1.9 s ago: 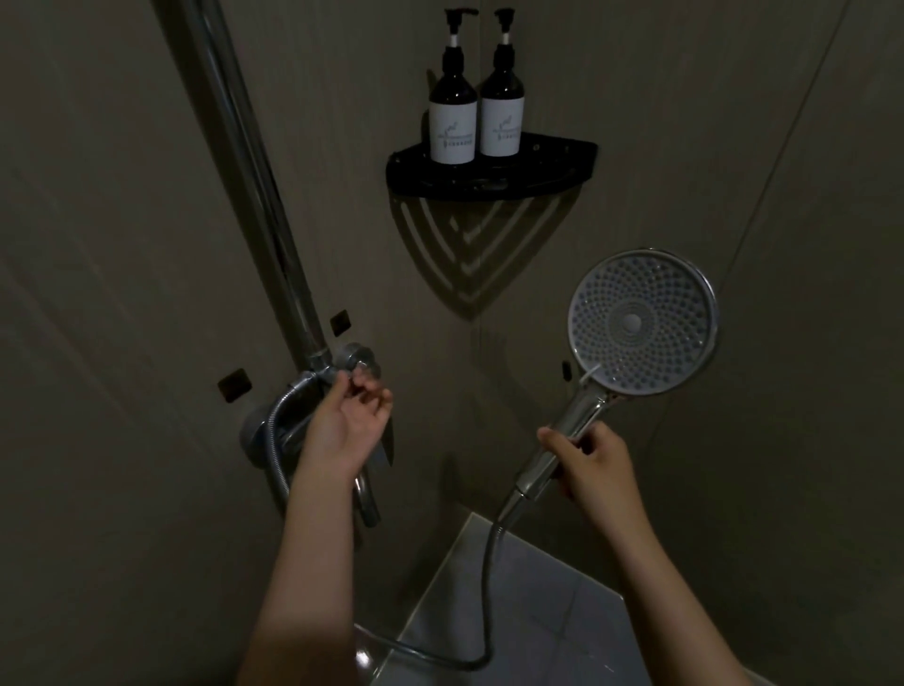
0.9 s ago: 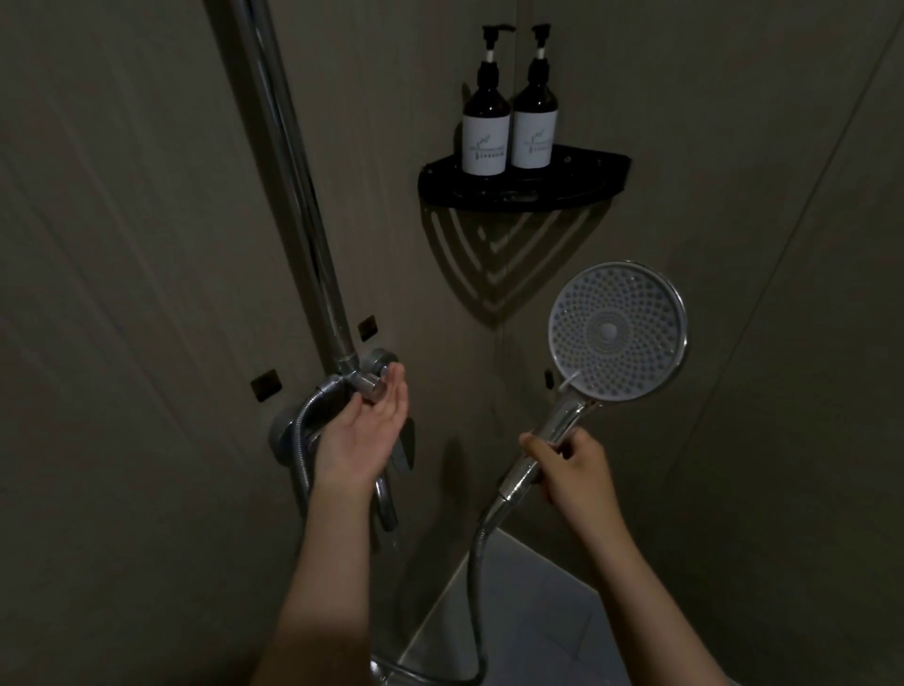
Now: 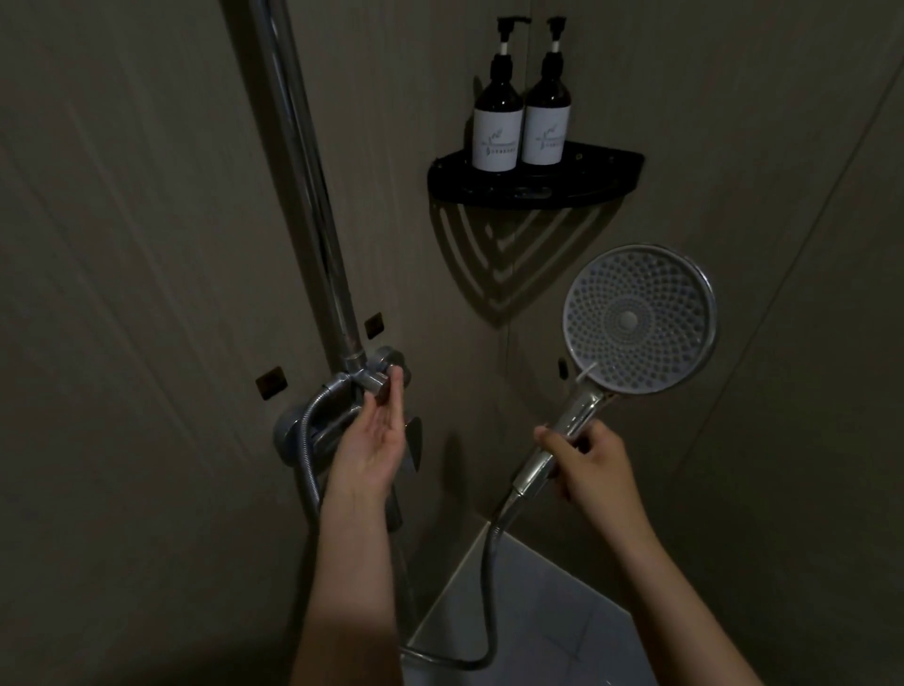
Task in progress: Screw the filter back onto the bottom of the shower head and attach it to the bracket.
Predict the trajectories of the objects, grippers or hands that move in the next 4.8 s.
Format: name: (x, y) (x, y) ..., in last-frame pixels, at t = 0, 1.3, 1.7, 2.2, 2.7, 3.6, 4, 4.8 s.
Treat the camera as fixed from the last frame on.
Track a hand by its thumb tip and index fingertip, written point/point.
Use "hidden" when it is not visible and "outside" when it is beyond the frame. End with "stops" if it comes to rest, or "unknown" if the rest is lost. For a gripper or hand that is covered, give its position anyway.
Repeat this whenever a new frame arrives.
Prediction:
round chrome handheld shower head with hose: (626, 338) (619, 344) (624, 337) (629, 342) (662, 376) (756, 406) (780, 416) (821, 447)
left hand: (373, 388)/(392, 374) (376, 380)/(396, 360) (386, 387)/(395, 382) (378, 384)/(396, 387) (401, 439)/(410, 442) (405, 444)/(409, 443) (407, 446)/(407, 445) (412, 441)/(415, 438)
right hand: (539, 427)/(546, 438) (528, 432)/(534, 441) (530, 424)/(536, 432) (532, 428)/(542, 440) (586, 464)/(606, 489) (679, 502)/(692, 514) (699, 507)/(712, 522) (734, 530)/(753, 553)

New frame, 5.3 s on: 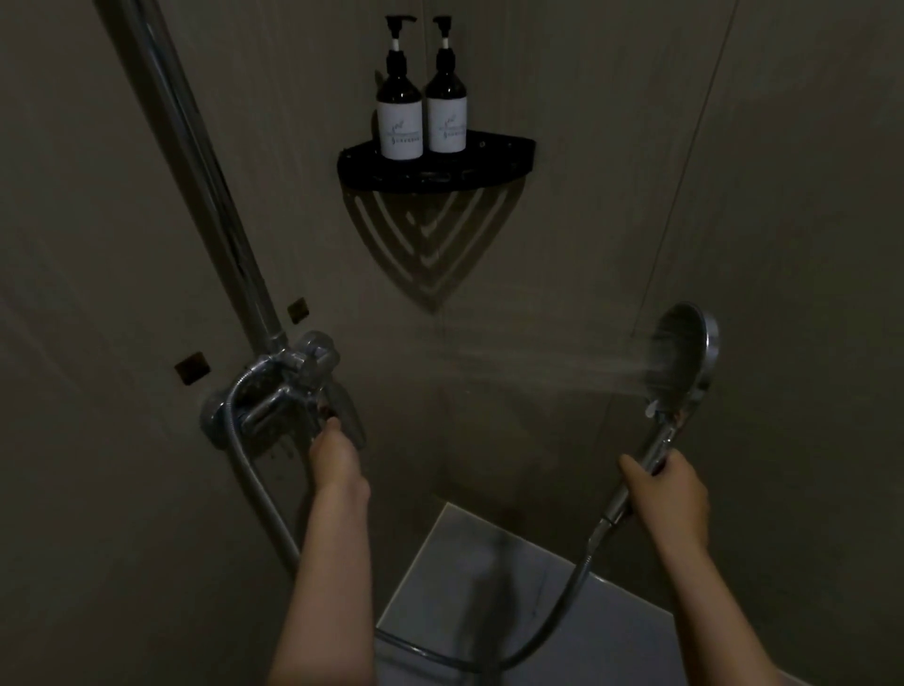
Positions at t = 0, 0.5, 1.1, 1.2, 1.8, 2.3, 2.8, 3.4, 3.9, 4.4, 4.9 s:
round chrome handheld shower head with hose: (679, 375) (662, 363) (663, 365) (665, 365) (672, 366) (597, 360) (500, 362) (515, 356) (560, 357) (589, 365) (602, 372)
chrome faucet lever handle: (323, 409) (333, 413) (335, 416) (335, 415) (334, 417) (325, 417) (325, 417) (328, 415) (339, 418) stops
left hand: (342, 416)/(346, 414) (347, 425)/(351, 411) (358, 426)/(336, 422) (358, 425)/(337, 421) (358, 429)/(332, 424) (349, 438)/(330, 428) (335, 453)/(334, 437) (330, 452)/(336, 437) (363, 447)/(375, 436) (366, 445)/(374, 433) (369, 440)/(376, 432)
right hand: (622, 455)/(632, 466) (604, 450)/(614, 459) (606, 453)/(613, 462) (607, 451)/(616, 461) (610, 448)/(618, 454) (552, 445)/(565, 455) (471, 451)/(483, 462) (483, 442)/(495, 451) (523, 437)/(534, 446) (555, 442)/(561, 443) (567, 449)/(576, 448)

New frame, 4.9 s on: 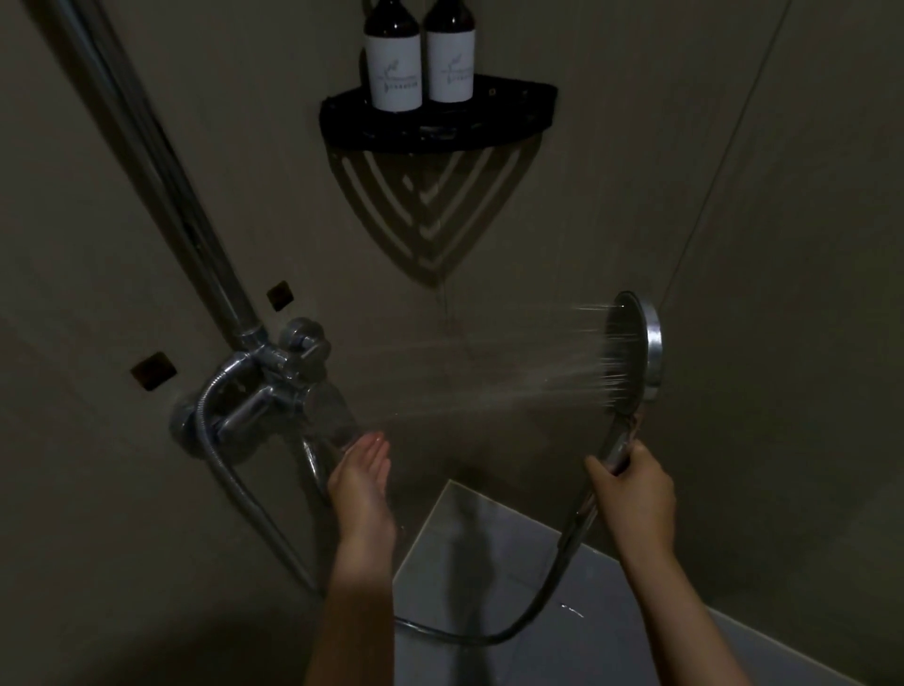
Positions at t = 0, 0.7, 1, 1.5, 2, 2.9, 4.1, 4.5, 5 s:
round chrome handheld shower head with hose: (631, 369) (647, 372) (650, 372) (644, 365) (616, 359) (604, 357) (653, 372) (726, 411) (757, 319)
left hand: (366, 446)/(373, 434) (365, 448)/(371, 437) (366, 446)/(371, 435) (363, 445)/(368, 436) (355, 445)/(353, 434) (356, 441)/(353, 424) (586, 506)/(593, 487) (661, 558)/(672, 542) (693, 501)/(699, 464)
right hand: (589, 457)/(599, 456) (598, 460)/(610, 458) (600, 459)/(612, 459) (596, 455)/(607, 453) (577, 445)/(588, 445) (567, 442)/(579, 435) (600, 459)/(621, 459) (679, 486)/(687, 480) (705, 460)/(711, 446)

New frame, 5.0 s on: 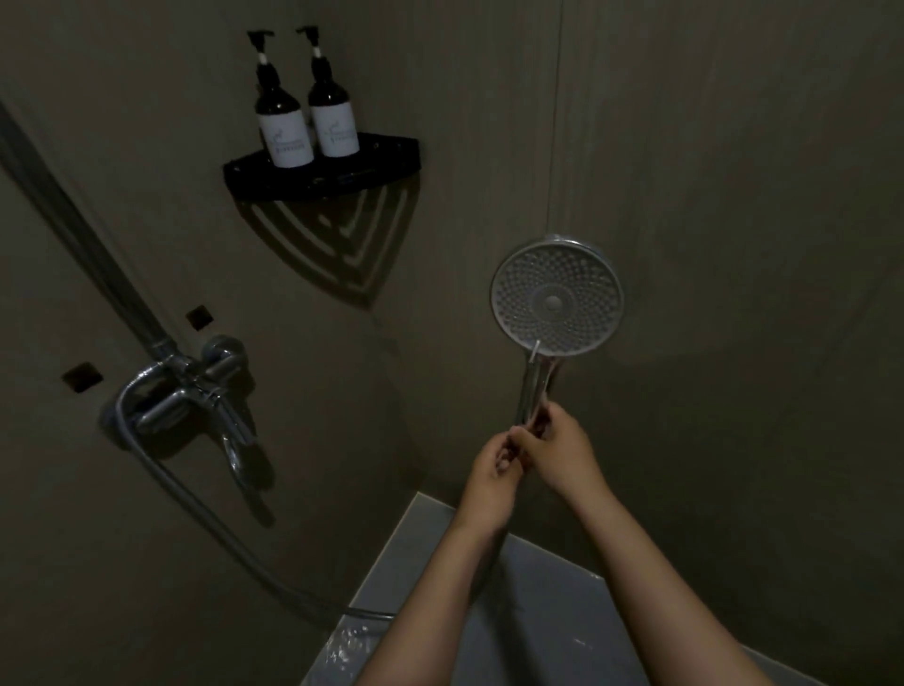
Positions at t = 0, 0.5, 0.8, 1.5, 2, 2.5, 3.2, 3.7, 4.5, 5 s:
round chrome handheld shower head with hose: (552, 317) outside outside outside hidden hidden hidden hidden hidden hidden
white toothbrush with black bristles: hidden (489, 136) outside hidden hidden hidden outside outside outside outside
left hand: (514, 467)/(524, 437) (463, 249)/(474, 221) (365, 74)/(376, 56) outside outside outside outside outside outside outside
right hand: (511, 430)/(518, 420) (447, 196)/(459, 169) (330, 24)/(333, 4) outside outside outside outside outside outside outside

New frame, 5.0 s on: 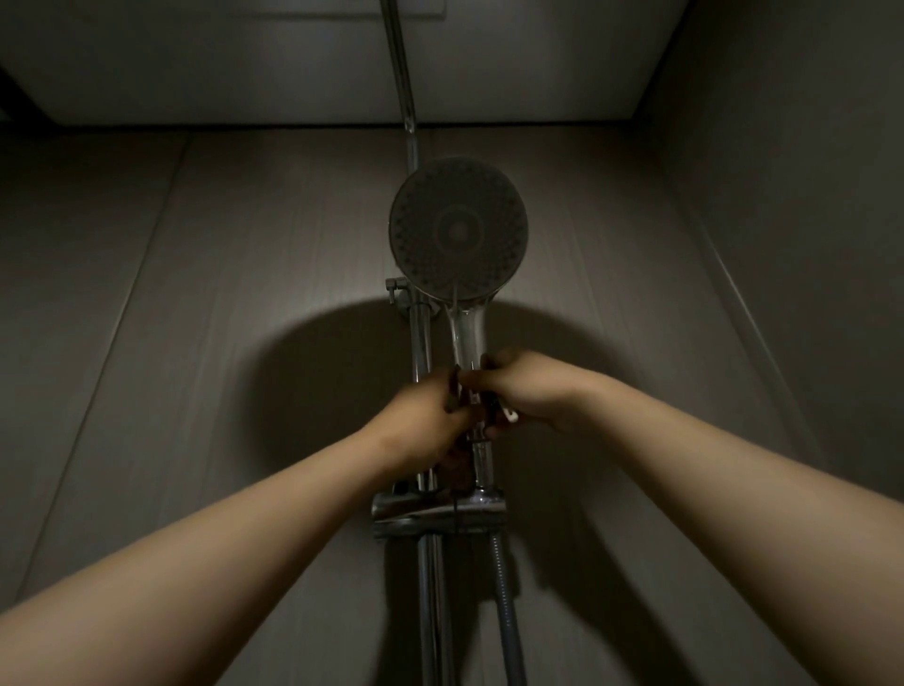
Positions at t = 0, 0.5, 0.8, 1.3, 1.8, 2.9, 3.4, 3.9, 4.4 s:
round chrome handheld shower head with hose: (460, 257) (510, 264) (496, 257) (496, 278) (481, 299) (489, 303) (489, 303) hidden hidden
white toothbrush with black bristles: (508, 413) (531, 421) (529, 415) (527, 437) (519, 469) (584, 427) outside hidden outside
left hand: (488, 401)/(488, 391) (491, 412)/(487, 409) (486, 413)/(480, 407) (489, 438)/(491, 427) (493, 438)/(493, 428) (519, 469)/(528, 439) outside unknown
right hand: (458, 374)/(456, 392) (481, 372)/(482, 394) (474, 370)/(472, 391) (475, 391)/(474, 409) (471, 409)/(484, 436) (580, 416)/(560, 413) outside unknown

